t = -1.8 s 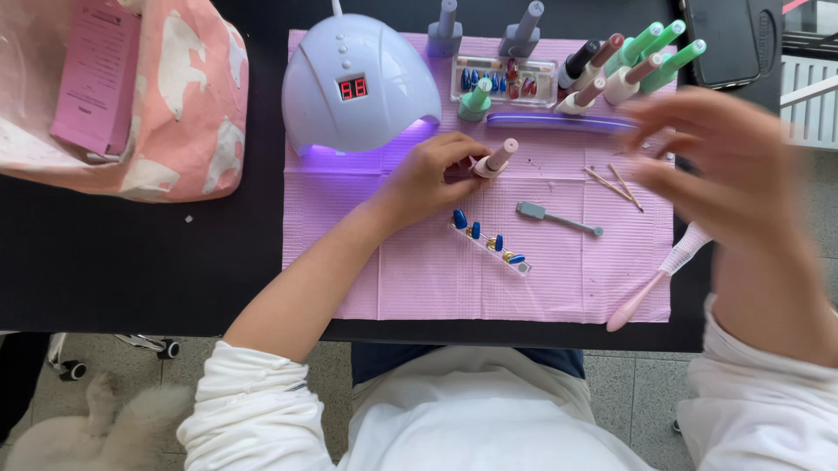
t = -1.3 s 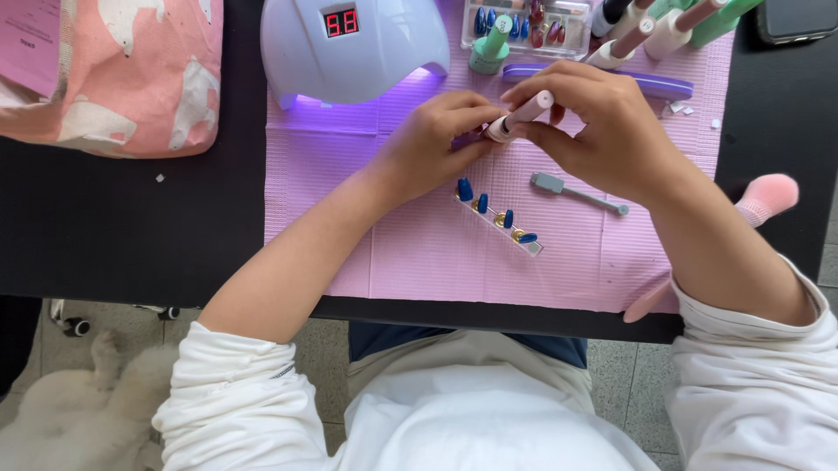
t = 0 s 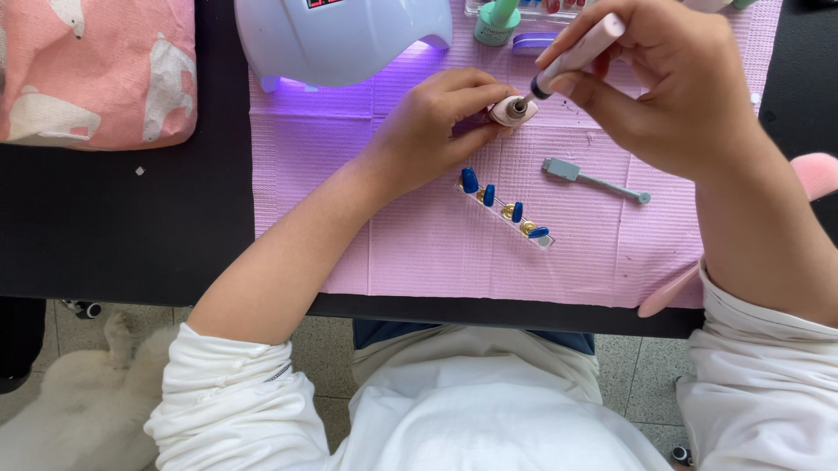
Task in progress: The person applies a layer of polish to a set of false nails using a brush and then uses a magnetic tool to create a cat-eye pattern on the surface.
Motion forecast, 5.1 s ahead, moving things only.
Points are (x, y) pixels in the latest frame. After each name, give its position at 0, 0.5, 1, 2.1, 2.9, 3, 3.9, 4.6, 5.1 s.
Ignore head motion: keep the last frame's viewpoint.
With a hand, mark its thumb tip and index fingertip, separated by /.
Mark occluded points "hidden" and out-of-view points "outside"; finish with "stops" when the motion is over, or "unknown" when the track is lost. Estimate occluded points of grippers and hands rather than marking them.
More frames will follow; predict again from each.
pink polish brush cap: (576, 56) (610, 39) (512, 127) (520, 125) (506, 123) (516, 120) (550, 95) (550, 114) (561, 102)
large blue false nail on gold stand: (469, 181) (469, 181) (469, 181) (472, 185) (473, 183) (472, 186) (465, 175) (453, 160) (458, 164)
left hand: (505, 128)/(516, 96) (502, 131)/(515, 98) (501, 133)/(510, 78) (462, 185)/(462, 175) (465, 185)/(462, 178) (464, 184)/(463, 177) (459, 180)/(465, 170) (466, 170)/(463, 157) (469, 175)/(470, 161)
right hand: (544, 77)/(565, 55) (588, 52)/(605, 57) (494, 157)/(504, 131) (494, 153)/(523, 113) (472, 146)/(500, 120) (487, 145)/(514, 112) (538, 119)/(549, 85) (532, 139)/(555, 108) (538, 128)/(570, 94)

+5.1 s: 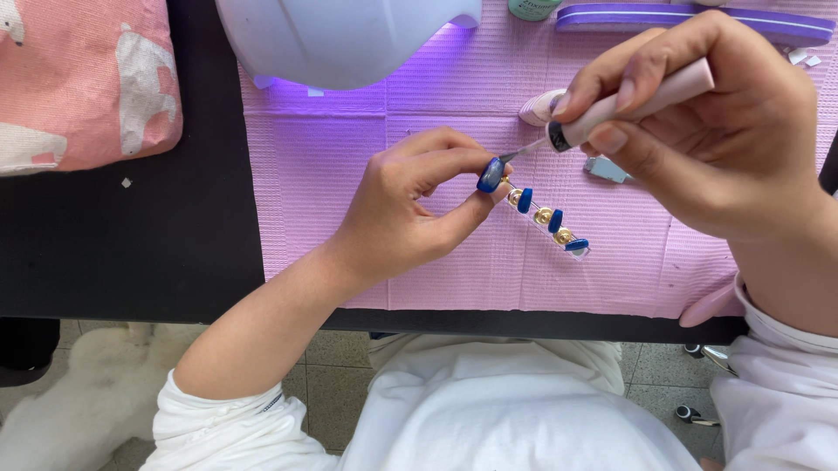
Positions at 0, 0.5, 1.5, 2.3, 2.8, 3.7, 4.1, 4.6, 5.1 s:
pink polish brush cap: (630, 106) (616, 136) (621, 140) (598, 159) (636, 140) (636, 123) (622, 124) (624, 131) (602, 129)
large blue false nail on gold stand: (491, 175) (495, 182) (500, 187) (506, 194) (511, 191) (515, 188) stops
left hand: (505, 189)/(506, 174) (504, 192)/(508, 180) (510, 196)/(512, 190) (500, 182)/(501, 177) (494, 168)/(499, 169) stops
right hand: (596, 137)/(642, 96) (584, 172)/(615, 129) (587, 171)/(615, 143) (567, 180)/(589, 161) (592, 164)/(631, 137) (586, 147)/(625, 115) (573, 163)/(626, 108) (562, 160)/(636, 117) (542, 155)/(607, 123)

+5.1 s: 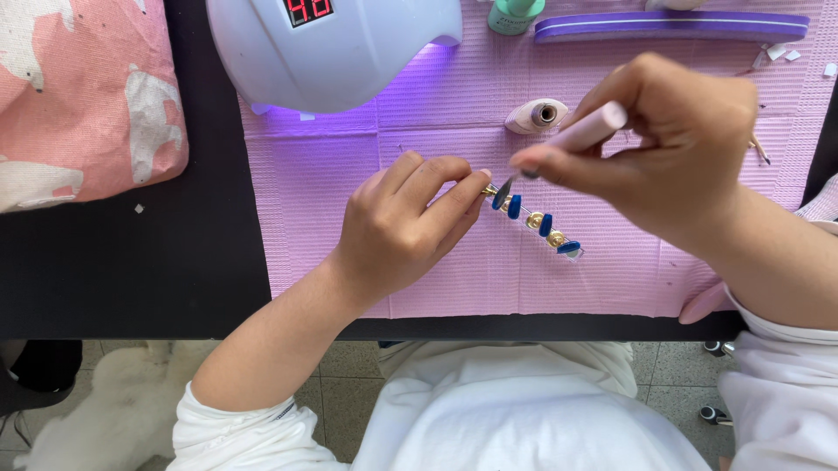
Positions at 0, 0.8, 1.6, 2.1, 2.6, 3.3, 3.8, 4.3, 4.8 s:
pink polish brush cap: (576, 139) (578, 166) (598, 142) (578, 143) (571, 145) (617, 70) (558, 112) stops
large blue false nail on gold stand: (501, 195) (498, 197) (493, 193) (498, 196) (501, 194) (487, 184) (478, 176) (489, 199) (504, 228)
gray magnetic wand: (613, 178) (613, 178) (613, 178) (613, 178) (613, 178) (613, 178) (613, 178) (609, 174) (634, 281)
left hand: (477, 181)/(480, 178) (482, 181)/(479, 181) (479, 187)/(483, 180) (481, 183)/(483, 179) (482, 180)/(482, 178) (476, 180)/(487, 165) (485, 180)/(486, 163) (492, 201)/(491, 182) (504, 238)/(511, 218)
right hand: (521, 167)/(580, 134) (520, 192)/(585, 157) (542, 156)/(613, 130) (519, 154)/(580, 142) (511, 166)/(571, 145) (560, 89)/(605, 60) (578, 158)/(596, 10) (642, 177)/(649, 194) (670, 273)/(653, 257)

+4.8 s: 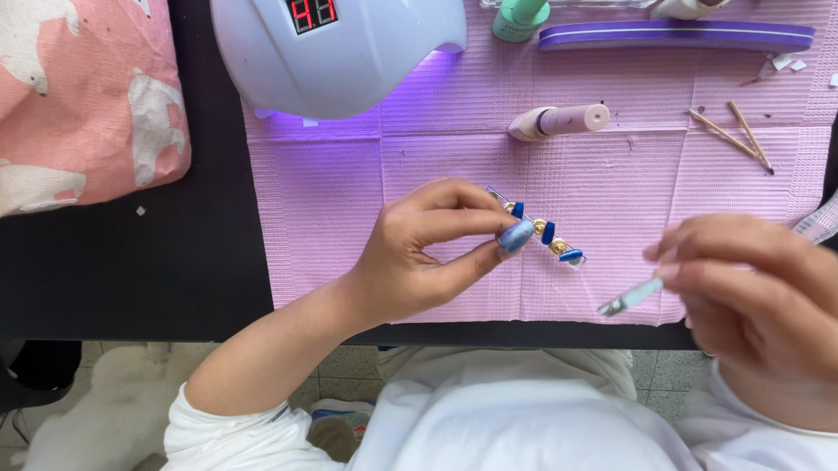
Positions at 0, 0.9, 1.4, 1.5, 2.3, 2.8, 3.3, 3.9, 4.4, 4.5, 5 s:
large blue false nail on gold stand: (515, 235) (522, 264) (524, 263) (524, 263) (523, 261) (524, 261) (524, 260) (521, 253) (535, 264) stops
gray magnetic wand: (646, 290) (556, 290) (557, 292) (558, 293) (559, 296) (558, 294) (557, 292) (633, 280) (595, 248) (590, 253) (579, 263)
left hand: (514, 245)/(522, 226) (517, 263)/(525, 247) (517, 260)/(529, 246) (518, 261)/(528, 244) (517, 254)/(525, 242) (516, 254)/(519, 238) (515, 255)/(516, 235) (511, 246)/(521, 232) (507, 239)/(539, 237) stops
right hand: (683, 283)/(666, 267) (596, 282)/(587, 277) (597, 285)/(586, 276) (599, 289)/(590, 280) (595, 290)/(592, 282) (590, 290)/(591, 282) (592, 291)/(590, 281) (659, 283)/(658, 266) (631, 251)/(617, 243) (630, 254)/(613, 245) (620, 260)/(599, 252)

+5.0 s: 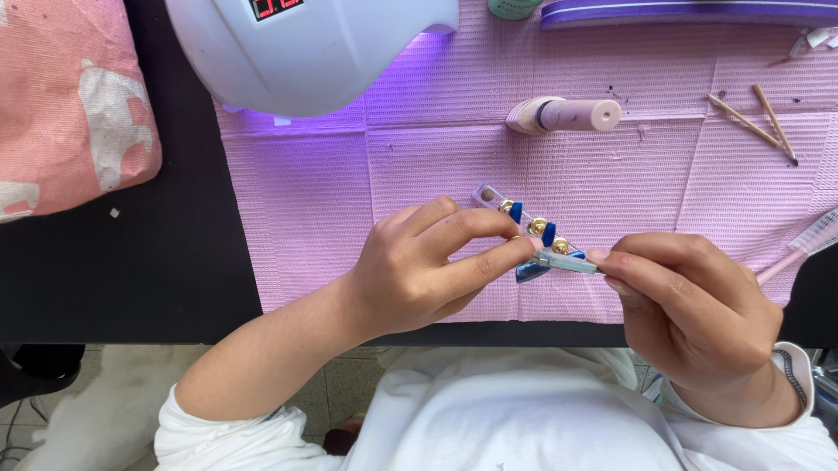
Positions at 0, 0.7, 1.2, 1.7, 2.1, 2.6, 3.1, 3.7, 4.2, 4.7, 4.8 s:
large blue false nail on gold stand: (529, 271) (526, 274) (525, 272) (526, 269) (508, 238) (511, 244) (519, 257) stops
gray magnetic wand: (581, 266) (569, 269) (567, 269) (566, 269) (691, 222) (601, 267) (581, 277) (577, 282) stops
left hand: (499, 242)/(531, 242) (514, 248)/(528, 240) (523, 247)/(523, 236) (521, 245)/(522, 235) (504, 234)/(509, 216) (516, 254)/(519, 236) (521, 259)/(526, 243) (520, 256)/(524, 242) (519, 247)/(523, 237) (514, 245)/(520, 232) (515, 244)/(520, 231)
right hand: (625, 265)/(603, 255) (615, 266)/(596, 261) (613, 266)/(594, 261) (609, 267)/(592, 261) (708, 228)/(733, 217) (638, 243)/(627, 254) (620, 264)/(611, 269) (620, 264)/(608, 272) (617, 267)/(606, 274) stops

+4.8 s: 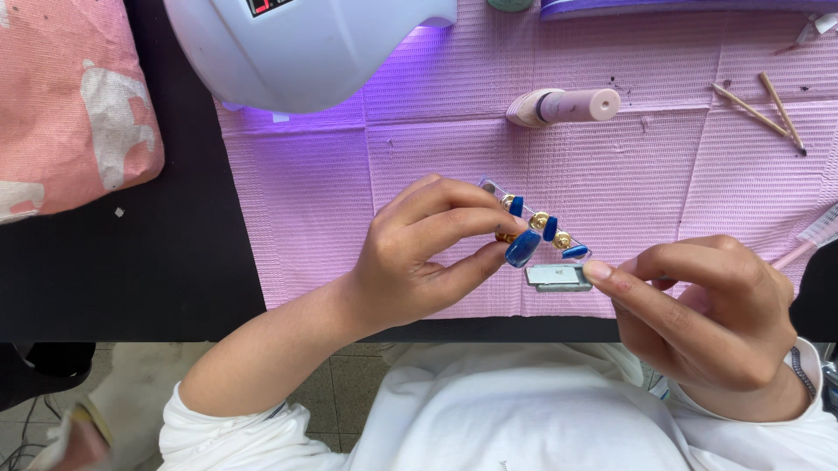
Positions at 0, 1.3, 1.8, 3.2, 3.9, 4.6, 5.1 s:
large blue false nail on gold stand: (522, 249) (525, 248) (523, 247) (523, 244) (528, 243) (518, 230) (513, 233)
gray magnetic wand: (574, 276) (568, 277) (598, 296) (590, 265) (576, 273) (644, 269) (671, 229)
left hand: (513, 240)/(518, 227) (514, 235)/(510, 226) (512, 234)/(510, 225) (511, 232)/(507, 221) (515, 231)/(507, 223) (508, 227)/(505, 212) (496, 220)/(518, 212)
right hand: (614, 261)/(603, 270) (611, 257)/(594, 272) (626, 267)/(619, 278) (630, 243)/(616, 258) (618, 255)/(601, 261) (668, 269)/(674, 235) (687, 233)/(686, 220)

